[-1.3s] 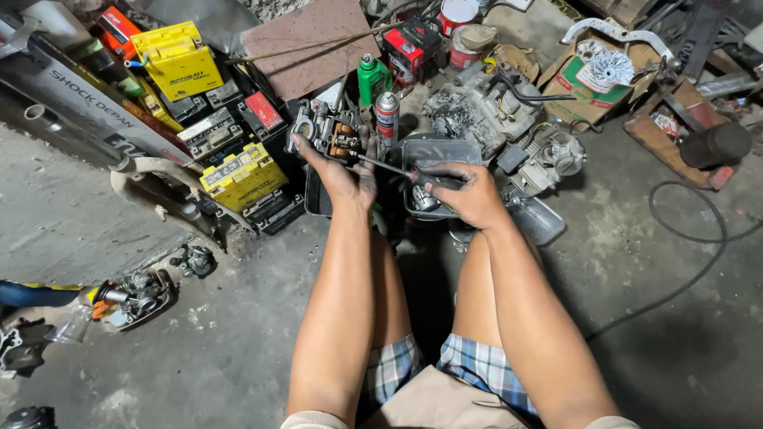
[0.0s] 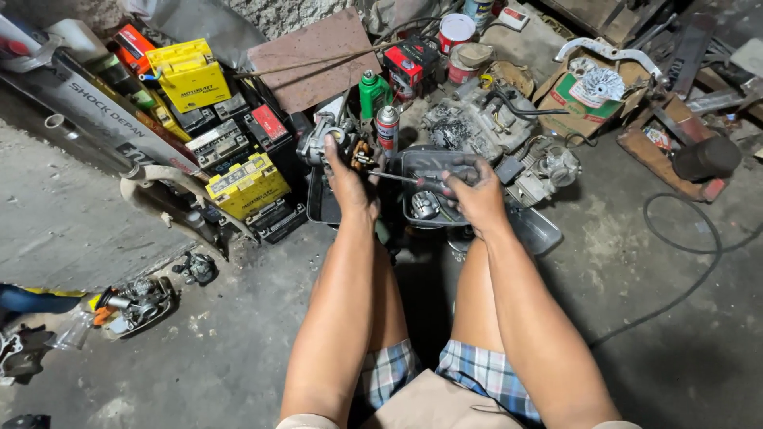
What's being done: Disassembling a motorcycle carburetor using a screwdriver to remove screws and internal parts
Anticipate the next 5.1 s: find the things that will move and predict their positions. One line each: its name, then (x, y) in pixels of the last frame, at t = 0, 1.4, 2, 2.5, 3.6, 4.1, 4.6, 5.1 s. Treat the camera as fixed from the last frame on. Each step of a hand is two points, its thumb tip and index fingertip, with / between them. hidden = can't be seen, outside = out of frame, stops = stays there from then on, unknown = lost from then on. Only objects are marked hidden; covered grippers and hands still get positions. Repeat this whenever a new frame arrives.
metal carburetor body: (334, 143) (322, 153) (327, 150) stops
orange carburetor float: (360, 155) (346, 162) stops
left hand: (327, 133)/(340, 144) (310, 141)/(334, 146) (303, 141)/(343, 147) (303, 143)/(346, 146) (307, 141)/(346, 146) (306, 141)/(344, 146) (309, 140)/(344, 145) (313, 141)/(339, 147)
right hand: (445, 175)/(454, 162) (457, 165)/(455, 167) (452, 165)/(455, 163) (458, 162)/(456, 166) stops

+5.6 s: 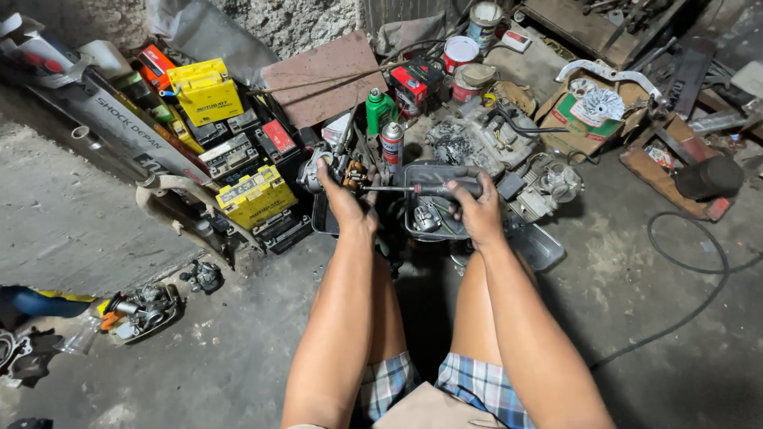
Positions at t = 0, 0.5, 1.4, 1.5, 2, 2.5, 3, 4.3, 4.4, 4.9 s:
metal carburetor body: (333, 168) (333, 167) (329, 164) (327, 165) (326, 166) (330, 167) (329, 164) (366, 164) (368, 164) (357, 162)
black and red screwdriver: (418, 189) (419, 188) (419, 189) (418, 189) (416, 191) (419, 191) (409, 208) (412, 190) (413, 190) (474, 168)
orange carburetor float: (353, 174) (353, 173) (350, 171) (348, 172) (347, 174) (349, 174) (347, 171) (386, 175) (388, 175) (376, 172)
left hand: (319, 155)/(345, 161) (318, 152)/(346, 159) (311, 152)/(341, 157) (309, 152)/(341, 157) (307, 153)/(343, 160) (309, 157)/(338, 159) (308, 154)/(332, 155) (349, 148)/(387, 151) (352, 149)/(387, 151) (339, 154)/(370, 156)
right hand: (447, 182)/(455, 174) (449, 180)/(456, 170) (458, 176)/(457, 178) (449, 184)/(459, 166) (446, 184)/(449, 181) (444, 187)/(452, 180) (416, 225)/(413, 200) (392, 196)/(397, 190) (394, 194)/(399, 188) (454, 184)/(463, 184)

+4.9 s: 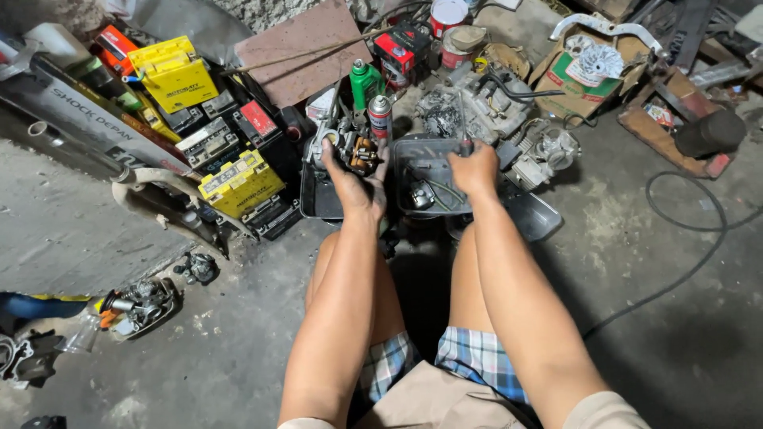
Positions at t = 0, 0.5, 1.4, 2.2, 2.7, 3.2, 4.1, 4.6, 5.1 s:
metal carburetor body: (341, 143) (337, 145) (363, 139) (356, 142) (350, 150) (341, 151) (348, 147) (343, 147) (346, 140)
black and red screwdriver: (466, 141) (488, 134) (416, 163) (418, 156) (425, 153) (451, 149) (429, 149) (421, 166) (418, 172)
orange carburetor float: (362, 153) (359, 155) (386, 154) (391, 154) (399, 150) hidden hidden hidden hidden
left hand: (321, 135)/(355, 135) (315, 138)/(349, 135) (349, 125)/(385, 127) (350, 118)/(373, 126) (341, 136)/(352, 157) (325, 134)/(349, 141) (315, 138)/(359, 130) (304, 141)/(354, 130) (325, 134)/(358, 128)
right hand: (447, 159)/(456, 158) (466, 143)/(472, 144) (387, 175)/(399, 154) (388, 171)/(400, 144) (396, 168)/(407, 145) (431, 164)/(450, 158) (425, 157)/(431, 138) (416, 160)/(410, 154) (416, 159)/(409, 153)

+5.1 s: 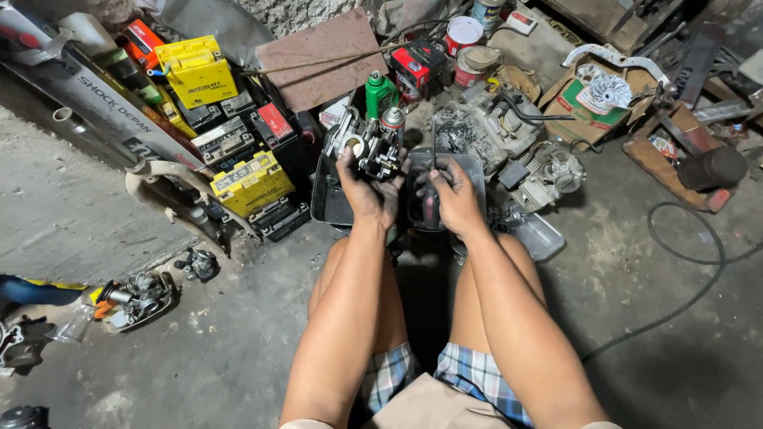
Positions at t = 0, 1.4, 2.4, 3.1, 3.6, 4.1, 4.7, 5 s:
metal carburetor body: (365, 149) (381, 151) (365, 147) (374, 148) stops
black and red screwdriver: (432, 186) (448, 169) (427, 161) (439, 167) stops
left hand: (345, 142)/(377, 138) (365, 136)/(398, 139) (345, 132)/(379, 133) (357, 135)/(387, 138) (361, 137)/(391, 140) (360, 136)/(392, 139) (355, 133)/(384, 135) (355, 133)/(383, 136)
right hand: (431, 173)/(424, 166) (468, 157)/(468, 157) (488, 149)/(482, 153) (501, 147)/(498, 150) (500, 150)/(498, 153) (486, 148)/(485, 156) (478, 154)/(474, 158) (462, 154)/(461, 158)

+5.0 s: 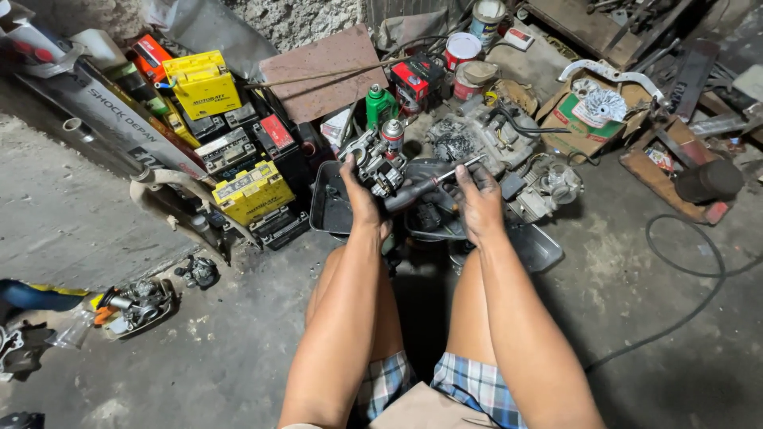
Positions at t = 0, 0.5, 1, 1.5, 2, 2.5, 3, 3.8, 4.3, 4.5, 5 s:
metal carburetor body: (372, 163) (359, 160) (336, 149) (331, 149) (328, 150) (326, 152) stops
black and red screwdriver: (434, 181) (442, 175) (418, 186) (417, 194) (419, 188) (421, 186) stops
left hand: (353, 144)/(381, 147) (334, 152)/(376, 149) (314, 147)/(351, 143) (311, 145)/(341, 142) (318, 145)/(336, 148) (330, 143)/(316, 170) (327, 144)/(318, 173) (316, 143)/(335, 147) (320, 145)/(336, 150) (325, 146)/(333, 156) (320, 144)/(328, 159)
right hand: (458, 165)/(456, 169) (445, 174)/(457, 151) (430, 203)/(430, 182) (432, 205)/(428, 189) (429, 203)/(430, 185) (451, 180)/(449, 179) (440, 191)/(453, 173) (448, 182)/(454, 171) (447, 181)/(455, 169) (448, 180)/(453, 169) (438, 191)/(446, 174)

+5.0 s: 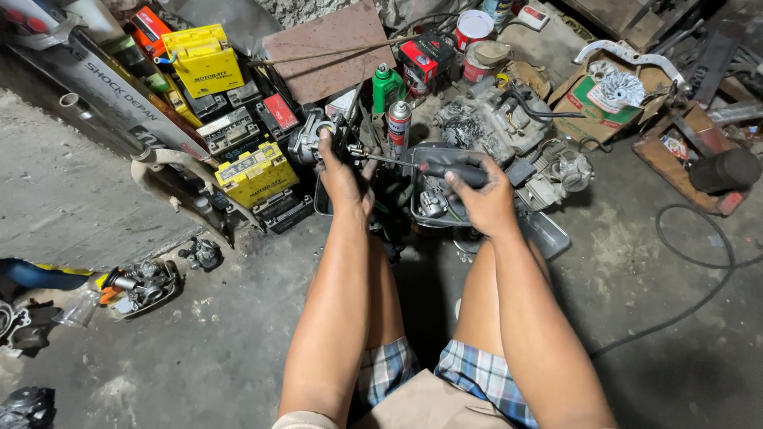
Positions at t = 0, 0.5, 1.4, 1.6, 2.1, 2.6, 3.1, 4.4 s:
left hand: (323, 126)/(331, 142) (318, 126)/(342, 134) (320, 126)/(343, 133) (318, 124)/(342, 135) (319, 126)/(347, 137) (323, 126)/(339, 141) stops
right hand: (445, 177)/(453, 159) (451, 171)/(460, 156) (459, 165)/(459, 162) (450, 177)/(461, 156) (448, 174)/(461, 154) (452, 175)/(462, 154) (456, 162)/(460, 153) (448, 175)/(457, 153)

